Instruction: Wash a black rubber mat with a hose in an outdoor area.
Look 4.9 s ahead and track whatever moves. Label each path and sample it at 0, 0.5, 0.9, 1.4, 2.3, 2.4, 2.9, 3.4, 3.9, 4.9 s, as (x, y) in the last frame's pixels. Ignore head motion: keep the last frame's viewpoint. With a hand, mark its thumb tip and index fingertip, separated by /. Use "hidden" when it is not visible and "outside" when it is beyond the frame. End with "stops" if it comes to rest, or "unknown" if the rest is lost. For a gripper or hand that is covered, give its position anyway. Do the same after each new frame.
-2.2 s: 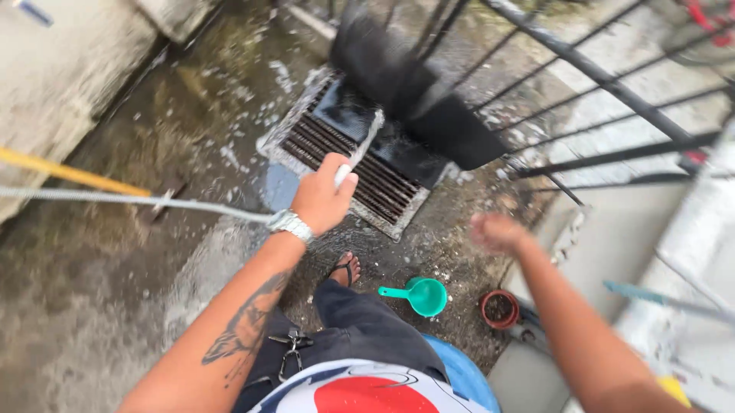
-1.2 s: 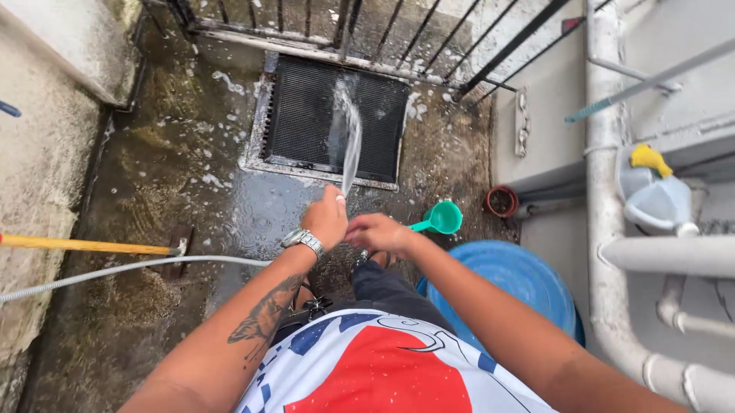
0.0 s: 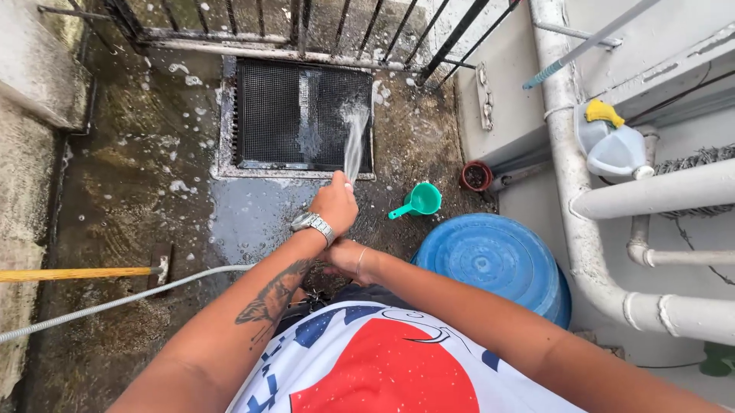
grey corrugated hose: (189, 279) (190, 290) (186, 301) (187, 291) (185, 301) (182, 303) (180, 300) (172, 301) (171, 310) (178, 299)
left hand: (349, 188)/(344, 185) (349, 187)/(343, 184) (349, 195)/(343, 191) (347, 189)/(342, 185) (318, 185)/(311, 182) (320, 186)/(314, 183) (307, 179)/(300, 176) (288, 177)/(280, 174) (283, 187)/(274, 184) (298, 217)/(277, 212)
right hand: (308, 255)/(303, 245) (312, 248)/(307, 244) (315, 253)/(310, 249) (316, 251)/(308, 248) (304, 254)/(300, 251) (302, 254)/(300, 252) (301, 251)/(296, 250) (287, 243)/(285, 245) (286, 250)/(283, 256) (293, 271)/(293, 285)

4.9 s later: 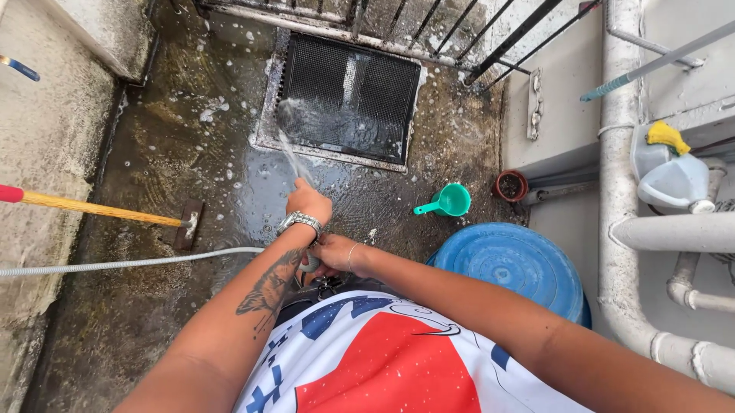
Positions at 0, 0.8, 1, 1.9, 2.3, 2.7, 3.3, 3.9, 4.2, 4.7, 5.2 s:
grey corrugated hose: (195, 256) (203, 273) (202, 277) (221, 213) (239, 196) (264, 194) (276, 168) (235, 164) (244, 150) (250, 164) (249, 163)
left hand: (321, 198)/(301, 189) (358, 215)/(352, 209) (364, 214)/(360, 208) (384, 123)/(379, 121) (400, 109)/(395, 107) (423, 97)/(416, 94) (413, 86)/(403, 81) (380, 73)/(372, 68) (379, 82)/(368, 75) (399, 76)/(390, 71) (388, 87)/(379, 76)
right hand: (308, 249)/(306, 263) (328, 260)/(321, 275) (327, 259)/(321, 273) (349, 182)/(344, 195) (368, 167)/(361, 178) (392, 155)/(385, 164) (386, 147)/(378, 153) (351, 130)/(347, 135) (354, 131)/(348, 140) (367, 127)/(363, 135) (363, 127)/(358, 136)

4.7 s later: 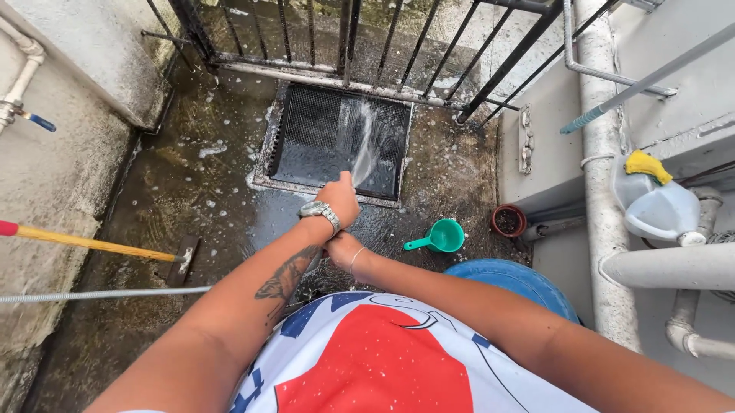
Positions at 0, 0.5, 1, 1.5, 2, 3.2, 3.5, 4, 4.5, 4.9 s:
grey corrugated hose: (184, 290) (182, 289) (179, 278) (179, 291) (188, 289) (183, 304) (193, 292) (194, 293) stops
left hand: (349, 191)/(341, 184) (339, 200)/(330, 188) (320, 205)/(310, 193) (337, 198)/(330, 194) (353, 190)/(347, 185) (347, 194)/(345, 195) (346, 203)/(342, 205) (325, 208)/(321, 206) (331, 214)/(327, 214) (333, 222)/(326, 217)
right hand: (318, 239)/(315, 245) (311, 242)/(307, 248) (300, 253)/(298, 259) (310, 252)/(308, 254) (325, 241)/(318, 254) (329, 234)/(327, 255) (329, 240)/(328, 262) (320, 247)/(322, 267) stops

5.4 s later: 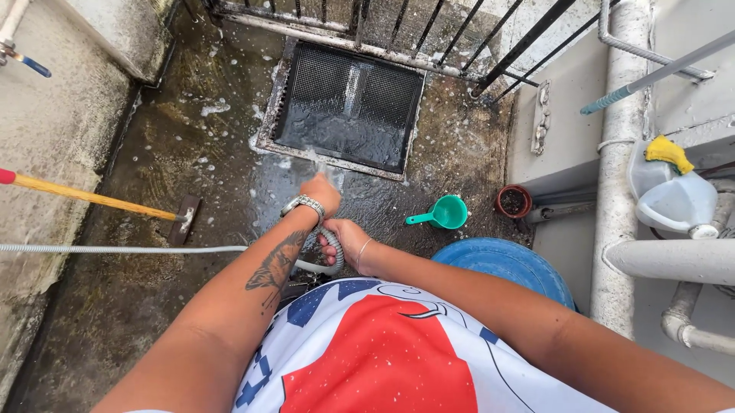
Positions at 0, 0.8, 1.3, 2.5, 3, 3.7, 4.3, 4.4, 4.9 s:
grey corrugated hose: (201, 250) (199, 266) (200, 261) (193, 266) (185, 274) (197, 259) (193, 245) (193, 247) (188, 258)
left hand: (331, 192)/(321, 183) (353, 181)/(348, 181) (359, 178)/(356, 176) (370, 165)/(366, 162) (374, 167)/(370, 163) (346, 150)/(341, 147) (330, 138)/(324, 136) (328, 137)/(323, 135) (323, 119)/(328, 141)
right hand: (322, 220)/(325, 238) (330, 223)/(331, 241) (336, 224)/(336, 240) (347, 216)/(344, 233) (347, 214)/(343, 229) (335, 202)/(332, 216) (324, 192)/(322, 206) (324, 191)/(322, 204) (328, 183)/(327, 201)

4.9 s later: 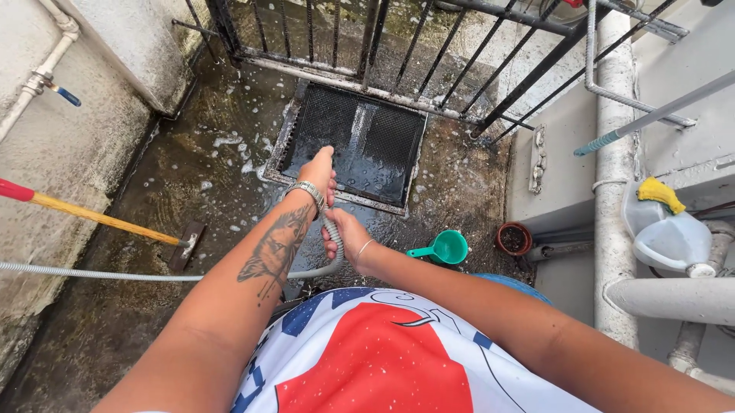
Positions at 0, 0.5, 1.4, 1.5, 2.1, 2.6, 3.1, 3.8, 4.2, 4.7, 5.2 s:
grey corrugated hose: (189, 279) (197, 266) (191, 278) (191, 276) (198, 267) (188, 283) (197, 272) (191, 277) (192, 277) (197, 268) (197, 274)
left hand: (330, 151)/(333, 172) (320, 174)/(322, 185) (315, 171)/(321, 189) (314, 170)/(321, 189) (319, 176)/(324, 191) (328, 178)/(331, 199) (332, 181)/(332, 202) (310, 181)/(316, 198) (311, 181)/(318, 198) (309, 182)/(317, 199) (305, 200)/(311, 212)
right hand: (331, 211)/(329, 228) (323, 219)/(324, 236) (321, 221)/(324, 239) (321, 221)/(324, 238) (322, 222)/(326, 242) (324, 224)/(328, 244) (323, 226)/(327, 247) (319, 226)/(324, 246) (320, 225)/(325, 246) (319, 225)/(325, 248) (315, 235)/(321, 256)

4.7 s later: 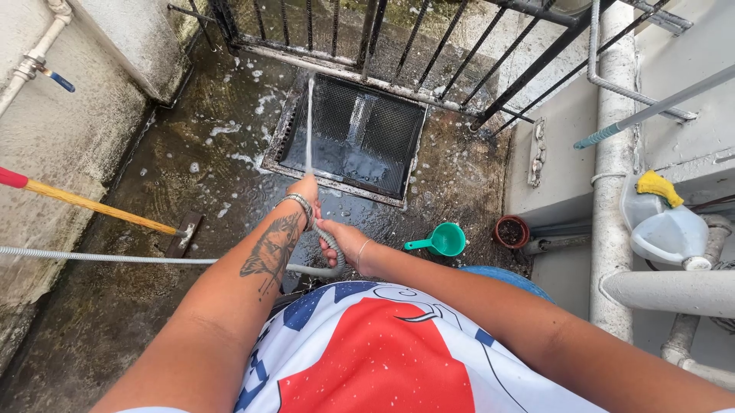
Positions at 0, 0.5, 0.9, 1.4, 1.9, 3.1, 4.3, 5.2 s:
grey corrugated hose: (195, 262) (195, 267) (199, 270) (199, 263) (211, 284) (244, 362) (236, 355) (238, 368)
left hand: (308, 176)/(316, 194) (304, 195)/(310, 206) (297, 205)/(304, 212) (305, 198)/(309, 208) (331, 219)/(329, 230) (364, 301)/(362, 317) (350, 296)/(349, 304) (358, 293)/(357, 307)
right hand: (319, 220)/(324, 243) (314, 230)/(321, 251) (309, 235)/(318, 257) (310, 235)/(319, 256) (324, 260)/(330, 280) (357, 357)/(366, 386) stops

